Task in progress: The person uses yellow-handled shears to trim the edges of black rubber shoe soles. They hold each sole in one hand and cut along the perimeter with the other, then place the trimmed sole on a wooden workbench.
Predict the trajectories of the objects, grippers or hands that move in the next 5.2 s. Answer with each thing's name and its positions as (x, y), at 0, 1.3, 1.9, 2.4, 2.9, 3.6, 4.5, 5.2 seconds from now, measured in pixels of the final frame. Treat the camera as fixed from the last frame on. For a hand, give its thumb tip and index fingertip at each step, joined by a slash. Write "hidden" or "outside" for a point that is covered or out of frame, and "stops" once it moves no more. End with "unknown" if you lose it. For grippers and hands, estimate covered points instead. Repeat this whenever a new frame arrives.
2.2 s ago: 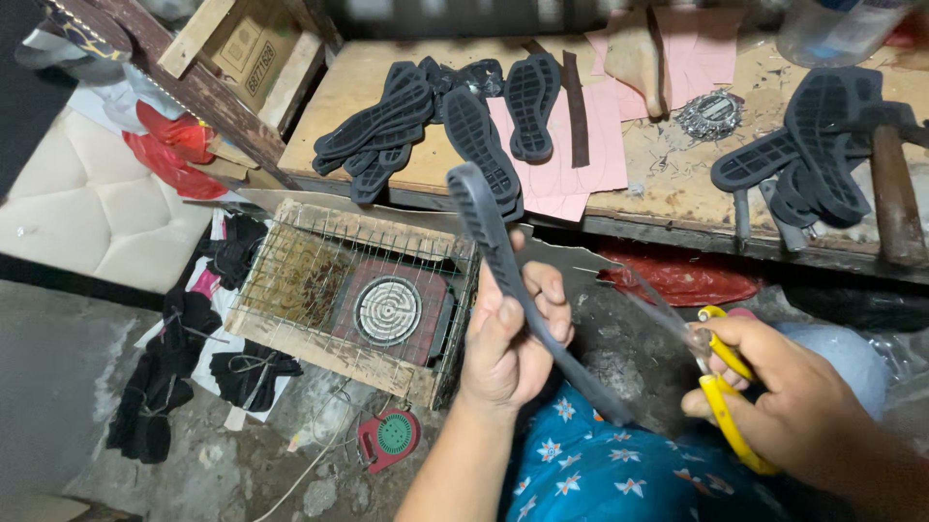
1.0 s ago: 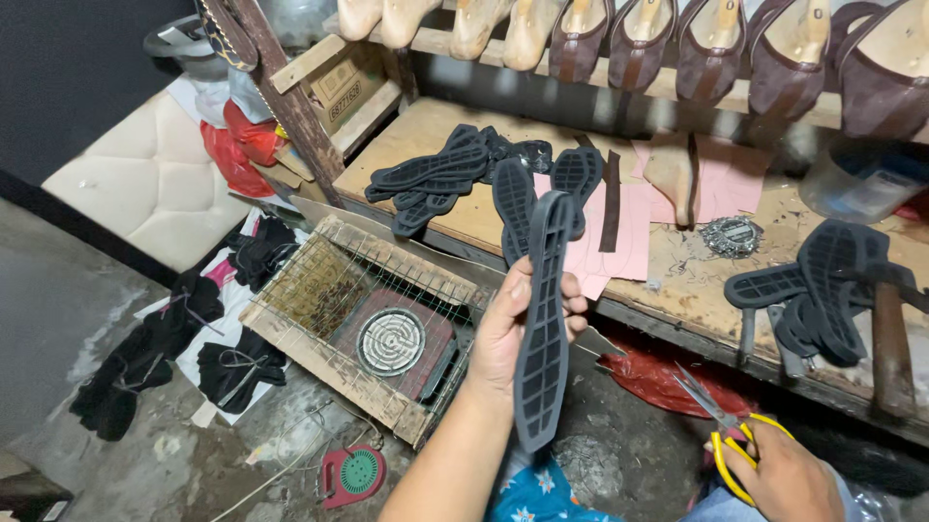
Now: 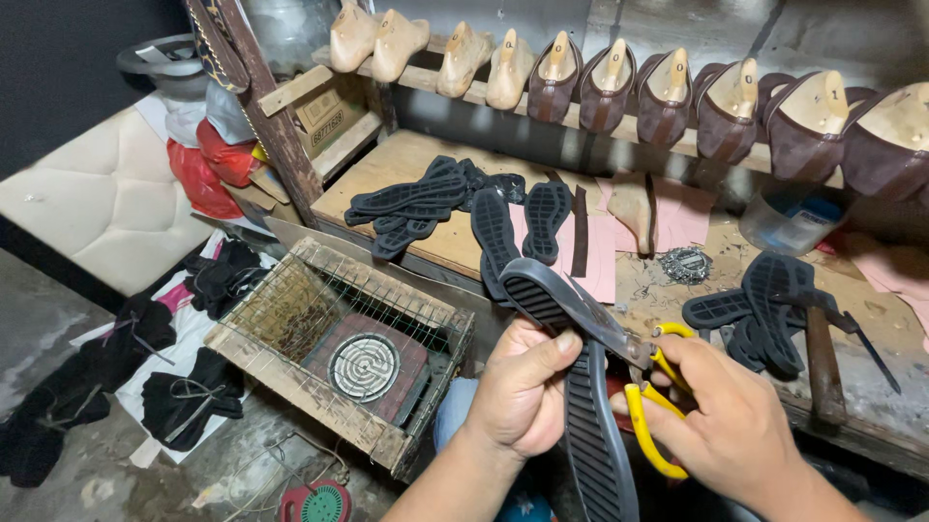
yellow-handled shears: (639, 362) (635, 314) (639, 294) (642, 298) (641, 306) (646, 314) stops
black rubber sole: (584, 380) (530, 289) (562, 200) (548, 206) stops
left hand: (572, 336)/(594, 311) (543, 275)/(539, 262) (586, 150)/(594, 131) (567, 238)/(569, 208) (446, 192)/(422, 160) (442, 202)/(430, 168) (421, 206)/(405, 175) (427, 200)/(409, 181)
right hand: (629, 408)/(658, 348) (626, 321)/(649, 300) (631, 317)/(655, 289) (638, 320)/(661, 296) (635, 328)/(662, 308) (643, 340)/(665, 317) (656, 339)/(671, 316) (646, 341)/(665, 317)

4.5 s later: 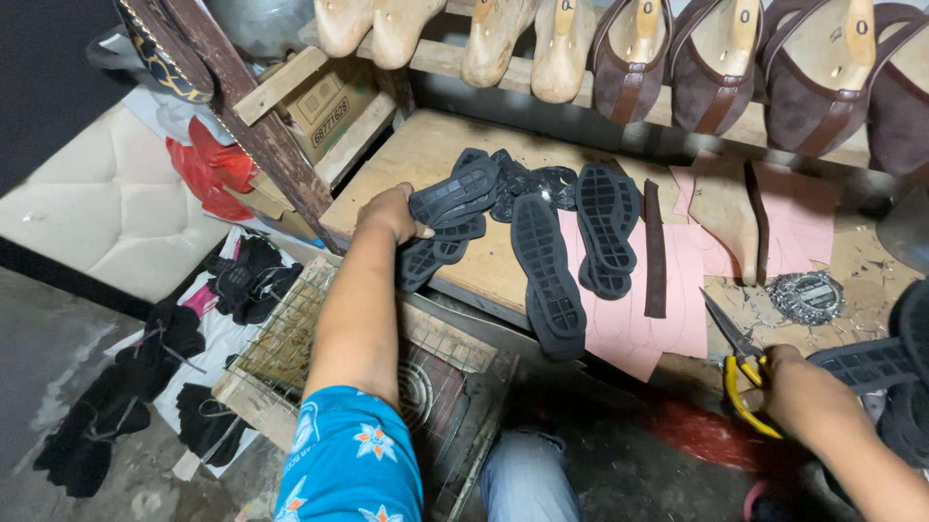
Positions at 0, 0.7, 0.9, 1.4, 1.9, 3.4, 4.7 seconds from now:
yellow-handled shears: (745, 358) (743, 363) (742, 362) (740, 356) (805, 505) outside outside
black rubber sole: (436, 200) (434, 205) (440, 203) (510, 263) (705, 332) outside outside
stack of black rubber soles: (437, 215) (438, 218) (442, 216) (525, 277) (714, 350) (731, 397) (731, 397)
left hand: (445, 237)/(422, 195) (453, 229)/(429, 200) (455, 227)/(428, 191) (526, 286)/(491, 271) (715, 317)/(688, 310) outside/(685, 464) outside/(651, 424)
right hand: (755, 394)/(775, 362) (742, 397)/(767, 364) (743, 394)/(765, 362) (728, 385)/(767, 359) (771, 497)/(784, 478) outside outside

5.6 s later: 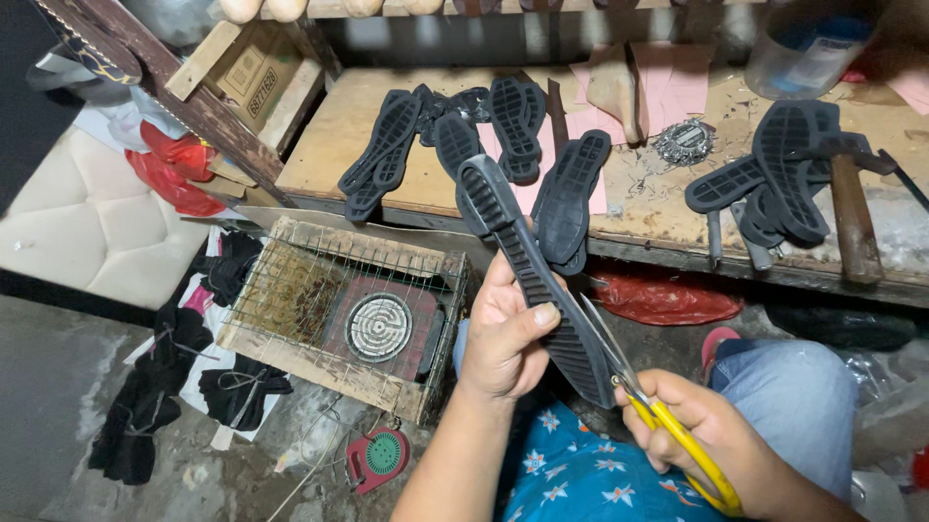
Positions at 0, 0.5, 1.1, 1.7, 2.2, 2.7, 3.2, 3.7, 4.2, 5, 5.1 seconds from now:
yellow-handled shears: (639, 396) (641, 396) (638, 393) (641, 387) (645, 393) (646, 392) (657, 369) (658, 371) (684, 354) (659, 357) (684, 317)
black rubber sole: (537, 281) (538, 283) (546, 291) (559, 318) (570, 327) (584, 334) (550, 337) (554, 351) (578, 355) (560, 375) (571, 384)
left hand: (554, 311)/(535, 226) (559, 315)/(538, 229) (558, 309)/(552, 254) (549, 303)/(552, 264) (562, 305)/(562, 274) (574, 316)/(575, 288) (503, 277)/(571, 260) (526, 306)/(550, 256) (553, 317)/(558, 288) (528, 297)/(579, 261) (553, 299)/(610, 306)
right hand: (644, 444)/(622, 402) (650, 410)/(631, 407) (637, 427)/(625, 409) (640, 426)/(622, 389) (640, 426)/(624, 398) (636, 419)/(623, 396) (651, 407)/(633, 371) (656, 400)/(628, 371) (664, 378)/(660, 336) (646, 384)/(662, 334) (654, 350)/(669, 301)

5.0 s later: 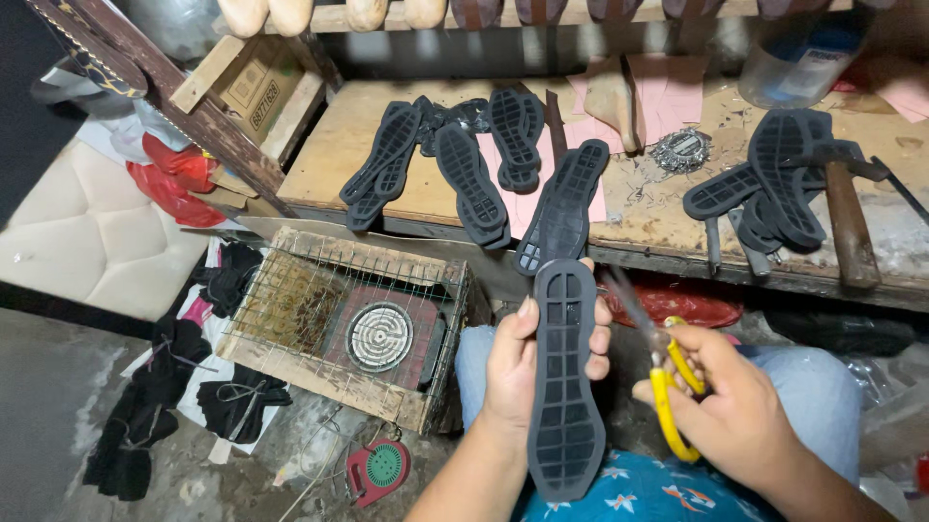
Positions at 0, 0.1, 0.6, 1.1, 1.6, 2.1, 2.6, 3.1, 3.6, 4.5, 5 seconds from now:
yellow-handled shears: (662, 362) (687, 322) (742, 274) (659, 339) (655, 345) (660, 360) (660, 343) (666, 354) (664, 355) (661, 365) (676, 358)
black rubber sole: (565, 380) (576, 389) (553, 375) (507, 377) (499, 379) (471, 343) (487, 345) (476, 315) (501, 313) (524, 322) (499, 309)
left hand: (532, 302)/(582, 267) (557, 305)/(613, 311) (624, 398)/(603, 307) (570, 357)/(533, 292) (564, 360)/(528, 301) (527, 352)/(496, 289) (546, 360)/(521, 295) (524, 350)/(520, 275) (545, 353)/(550, 274) (563, 365)/(574, 287) (526, 298)/(530, 263)
right hand: (650, 389)/(665, 339) (658, 355)/(671, 306) (702, 310)/(686, 289) (650, 381)/(680, 315) (642, 389)/(670, 339) (650, 406)/(677, 364) (648, 385)/(675, 326) (660, 400)/(687, 347) (664, 399)/(684, 337) (659, 410)/(677, 346) (669, 404)/(684, 343)

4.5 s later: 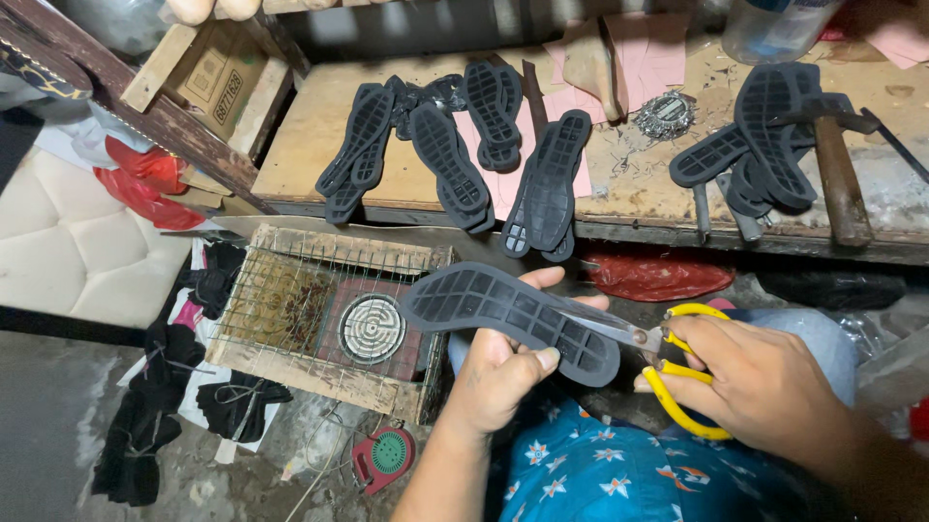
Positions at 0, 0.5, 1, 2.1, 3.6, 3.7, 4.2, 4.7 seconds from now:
yellow-handled shears: (653, 345) (669, 334) (650, 349) (684, 309) (672, 316) (656, 326) stops
black rubber sole: (509, 315) (485, 301) (517, 334) (561, 373) (537, 308) (549, 314) (563, 337) (565, 339)
left hand: (551, 357)/(559, 273) (511, 288)/(514, 250) (509, 317)/(526, 259) (520, 318)/(592, 353) (531, 309)/(550, 265) (536, 310)/(545, 263) (547, 320)/(571, 287) (522, 299)/(547, 268)
right hand: (652, 391)/(668, 325) (663, 382)/(676, 319) (665, 384)/(655, 333) (691, 358)/(711, 292) (665, 366)/(691, 300) (640, 367)/(676, 303) (644, 373)/(670, 310) (651, 367)/(667, 303)

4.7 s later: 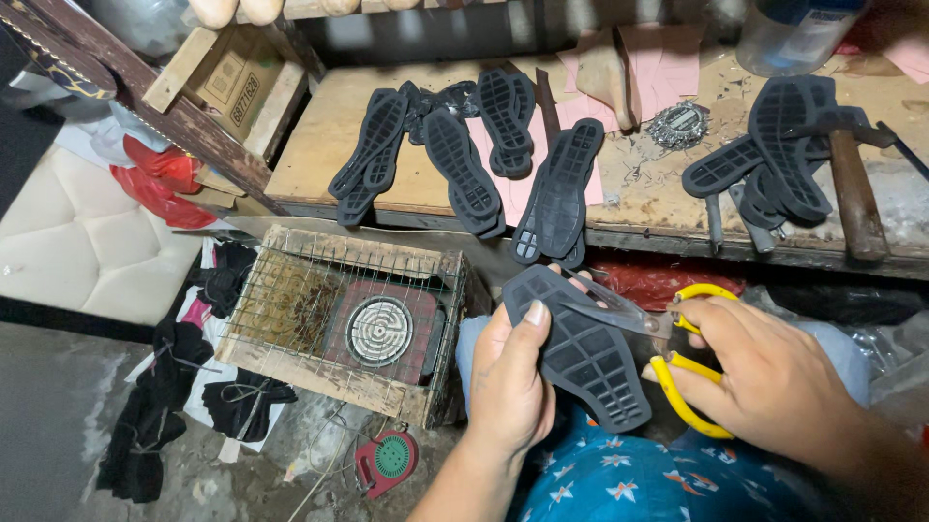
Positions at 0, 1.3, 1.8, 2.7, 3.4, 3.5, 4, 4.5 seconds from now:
yellow-handled shears: (663, 332) (664, 336) (664, 340) (664, 377) (668, 404) (679, 410) (682, 408) (689, 409)
black rubber sole: (578, 345) (592, 362) (593, 364) (560, 338) (586, 360) (582, 361) (573, 360) (572, 355)
left hand: (536, 304)/(561, 274) (562, 323)/(588, 304) (557, 322)/(588, 298) (527, 328)/(556, 261) (587, 353)/(568, 323) (588, 357)/(569, 328) (588, 350)/(569, 335) (590, 370)/(582, 344)
right hand: (663, 376)/(680, 312) (664, 385)/(678, 320) (664, 387)/(682, 321) (662, 411)/(651, 361) (675, 454)/(640, 406) (679, 463)/(651, 408) (690, 436)/(658, 398) (707, 443)/(686, 415)

